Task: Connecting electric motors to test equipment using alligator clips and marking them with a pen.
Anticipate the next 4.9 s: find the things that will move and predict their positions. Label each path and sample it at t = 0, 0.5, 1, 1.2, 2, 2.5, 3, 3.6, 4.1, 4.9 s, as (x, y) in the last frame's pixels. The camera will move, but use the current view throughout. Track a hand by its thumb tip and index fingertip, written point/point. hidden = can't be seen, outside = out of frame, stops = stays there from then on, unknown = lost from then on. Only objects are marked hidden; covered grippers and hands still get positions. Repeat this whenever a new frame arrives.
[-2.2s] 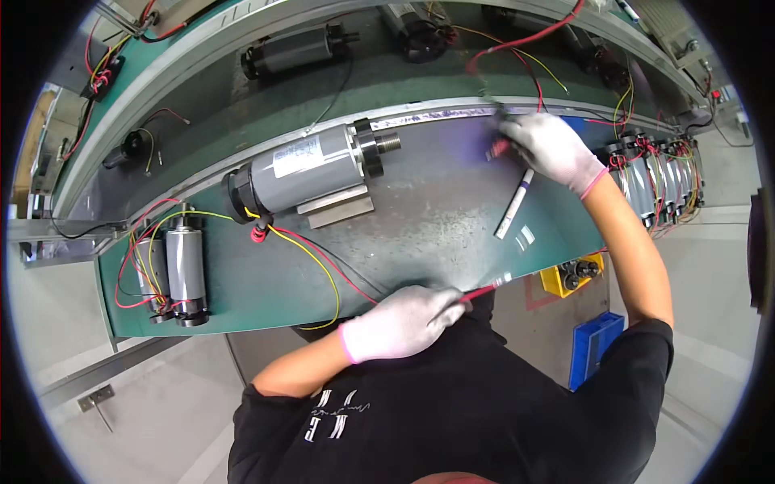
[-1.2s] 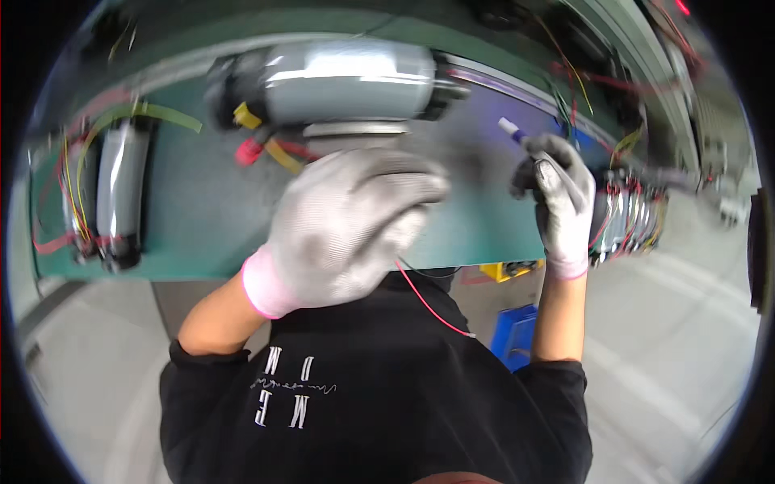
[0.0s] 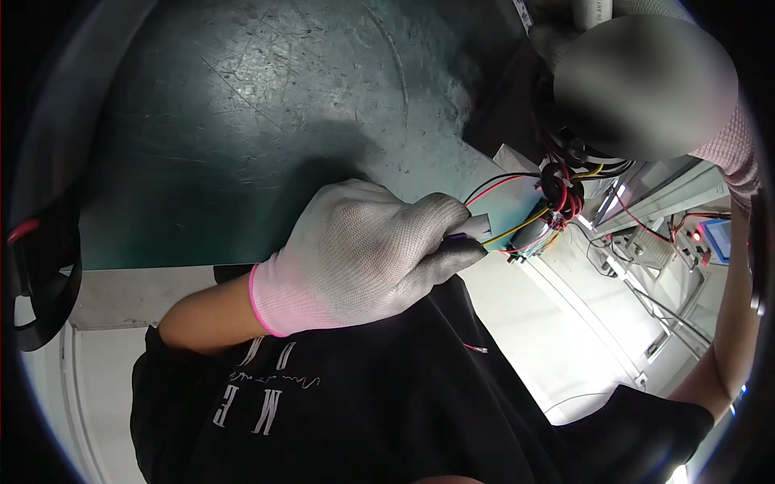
grey cylindrical electric motor: (587, 127) (587, 127) (587, 127) (587, 127) (573, 147) (538, 95) (328, 55) hidden hidden outside
white marker pen with purple band: (593, 12) (576, 13) (699, 289) (615, 298) (492, 220) (488, 210) (502, 224) stops
white marker cap: (472, 227) (467, 235) (544, 235) (539, 274) (496, 190) (495, 181) (514, 201) stops
left hand: (466, 262)/(456, 228) (452, 258)/(451, 226) (526, 260)/(546, 204) (534, 300)/(556, 253) (542, 168)/(595, 139) (526, 128)/(581, 88) unknown
right hand: (615, 64)/(592, 27) (640, 69)/(623, 39) (650, 315)/(664, 239) (565, 315)/(585, 283) (495, 211)/(502, 201) (489, 205)/(498, 194) (383, 370)/(388, 305) (477, 382)/(442, 388) (564, 227)/(551, 210) (579, 102)/(583, 100)

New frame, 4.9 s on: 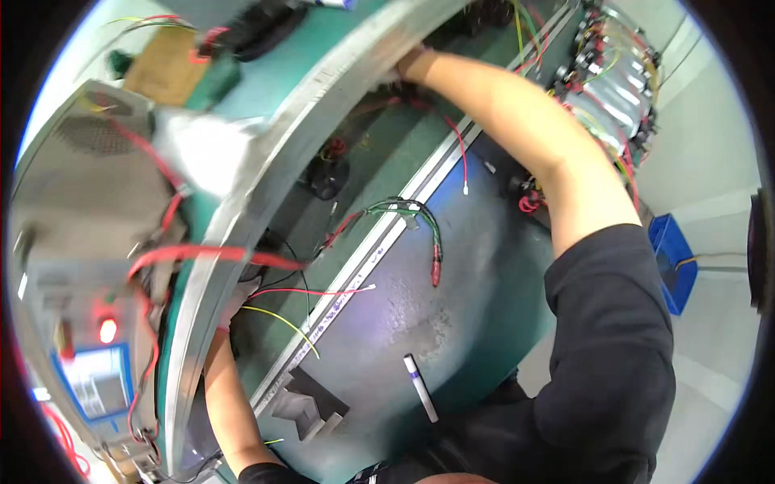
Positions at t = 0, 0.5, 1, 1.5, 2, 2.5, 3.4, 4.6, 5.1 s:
grey cylindrical electric motor: (252, 260) (215, 364) stops
grey cylindrical electric motor: hidden (512, 302) outside outside outside (291, 410) stops
test leads with red and black alligator clips: (436, 273) (436, 273) (436, 273) (436, 273) (436, 273) (436, 273) (436, 273) (405, 446) (411, 449)
left hand: (248, 279)/(220, 252) (326, 460)/(316, 452) outside outside outside (254, 434)/(248, 419) (503, 437)/(487, 439) (371, 458)/(370, 449) (377, 460)/(371, 455)
right hand: (369, 67)/(365, 56) (562, 370)/(480, 337) outside outside outside/(312, 478) (337, 447)/(331, 430) (525, 430)/(507, 423) (417, 460)/(388, 452) (424, 460)/(397, 454)

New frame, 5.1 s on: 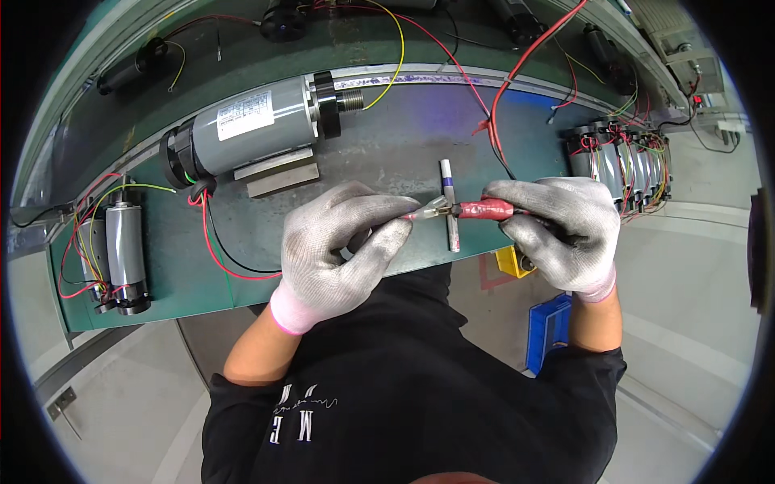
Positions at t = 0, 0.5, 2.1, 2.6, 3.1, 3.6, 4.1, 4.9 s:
test leads with red and black alligator clips: (484, 211) (473, 198) (437, 156) stops
left hand: (399, 222)/(409, 202) (407, 224)/(412, 209) (294, 71)/(307, 52) (300, 96)/(267, 97) (297, 80)/(261, 98) (316, 83)/(276, 99) (316, 91)/(278, 104) (309, 96)/(273, 110)
right hand: (506, 225)/(494, 193) (494, 210)/(493, 191) unknown

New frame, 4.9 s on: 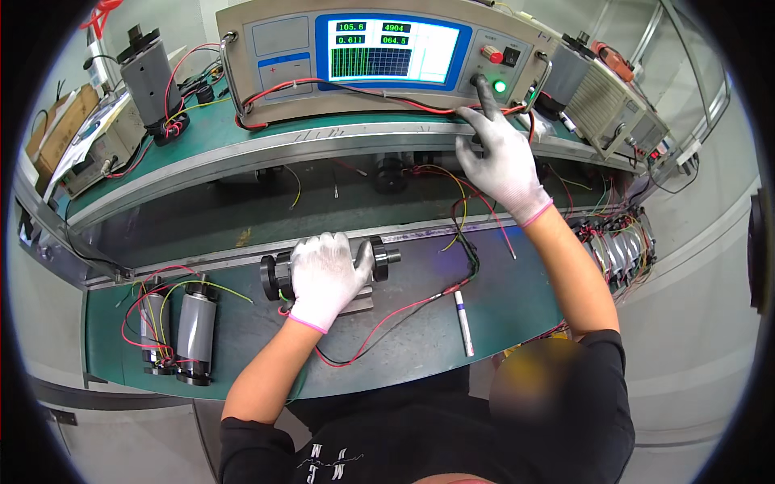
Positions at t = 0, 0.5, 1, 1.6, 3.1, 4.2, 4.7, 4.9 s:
white marker pen with purple band: (464, 323) (464, 323) (464, 323) (464, 323) (222, 256) (226, 290) (232, 297) (298, 298)
white marker cap: (459, 298) (459, 298) (459, 298) (459, 298) (310, 352) (327, 357) (335, 337) (372, 337)
test leads with red and black alligator clips: (451, 289) (451, 289) (463, 303) (482, 236) hidden hidden hidden hidden
left hand: (364, 248)/(338, 255) (362, 254)/(333, 256) (417, 340)/(415, 325) (399, 374)/(417, 357) (284, 353)/(276, 346) (291, 361)/(284, 354) (307, 352)/(290, 330) (351, 355)/(327, 325)
right hand: (467, 141)/(464, 108) (485, 271)/(469, 254) (480, 294)/(474, 281) (475, 250)/(472, 234) (242, 247)/(247, 244) (258, 293)/(264, 282) (265, 342)/(277, 305) (335, 347)/(331, 322)

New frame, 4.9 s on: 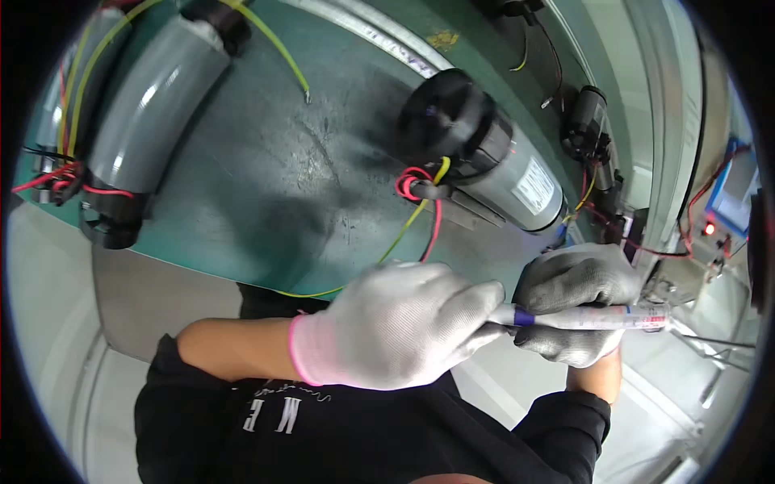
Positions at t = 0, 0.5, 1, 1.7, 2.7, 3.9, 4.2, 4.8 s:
grey cylindrical electric motor: (484, 151) (484, 151) (484, 167) (456, 119) (285, 137) hidden hidden outside
grey cylindrical electric motor: (645, 227) (645, 227) hidden hidden hidden hidden (599, 169) (591, 217)
white marker pen with purple band: (581, 318) (518, 281) (497, 286) (517, 290) (514, 275) (473, 221) stops
white marker cap: (501, 315) (488, 246) (479, 252) (515, 251) (523, 252) (500, 198) stops
left hand: (483, 338)/(498, 296) (501, 210)/(540, 164) (478, 200)/(547, 168) (516, 163)/(512, 55) outside/(379, 15) outside unknown
right hand: (510, 352)/(523, 313) (495, 268)/(500, 258) (482, 273)/(489, 259) (507, 272)/(513, 248) (491, 267)/(505, 250) (573, 266)/(583, 254) (614, 180)/(631, 174) (603, 198)/(596, 196)

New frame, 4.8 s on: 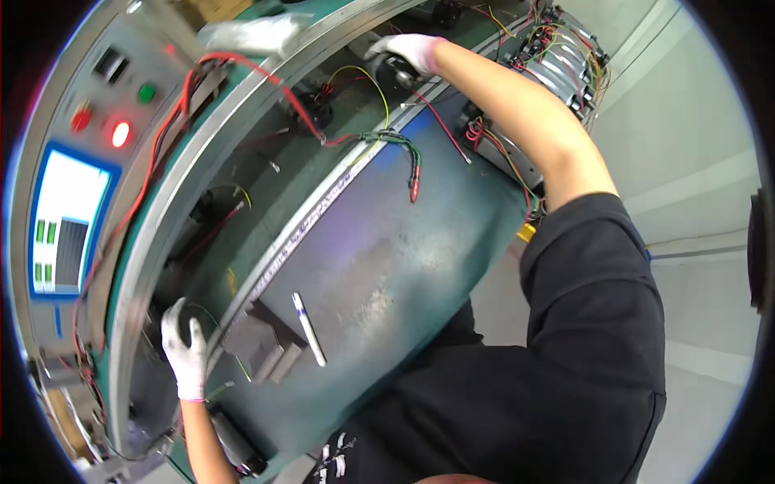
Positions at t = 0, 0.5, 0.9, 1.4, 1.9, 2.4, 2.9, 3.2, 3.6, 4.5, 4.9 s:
grey cylindrical electric motor: (397, 73) (503, 369) (405, 423) outside outside (243, 356) stops
test leads with red and black alligator clips: (414, 189) (414, 189) (414, 189) (414, 189) (414, 189) (414, 189) (414, 189) (416, 189) (367, 314) (353, 354) (358, 359)
left hand: (187, 325)/(175, 307) (362, 422)/(372, 355) (332, 479)/(287, 411) outside outside (217, 377)/(207, 361) (380, 437)/(375, 423) (492, 380)/(486, 368) (351, 355)/(359, 340) (327, 379)/(345, 378) (332, 382)/(351, 385)
right hand: (366, 58)/(368, 67) (569, 367)/(453, 376) (560, 314)/(471, 325) (399, 465)/(350, 357) outside/(362, 466) (257, 317)/(253, 284) (425, 409)/(407, 405) (427, 168)/(402, 162) (397, 300)/(370, 288) (377, 335)/(348, 332) (382, 343)/(351, 338)

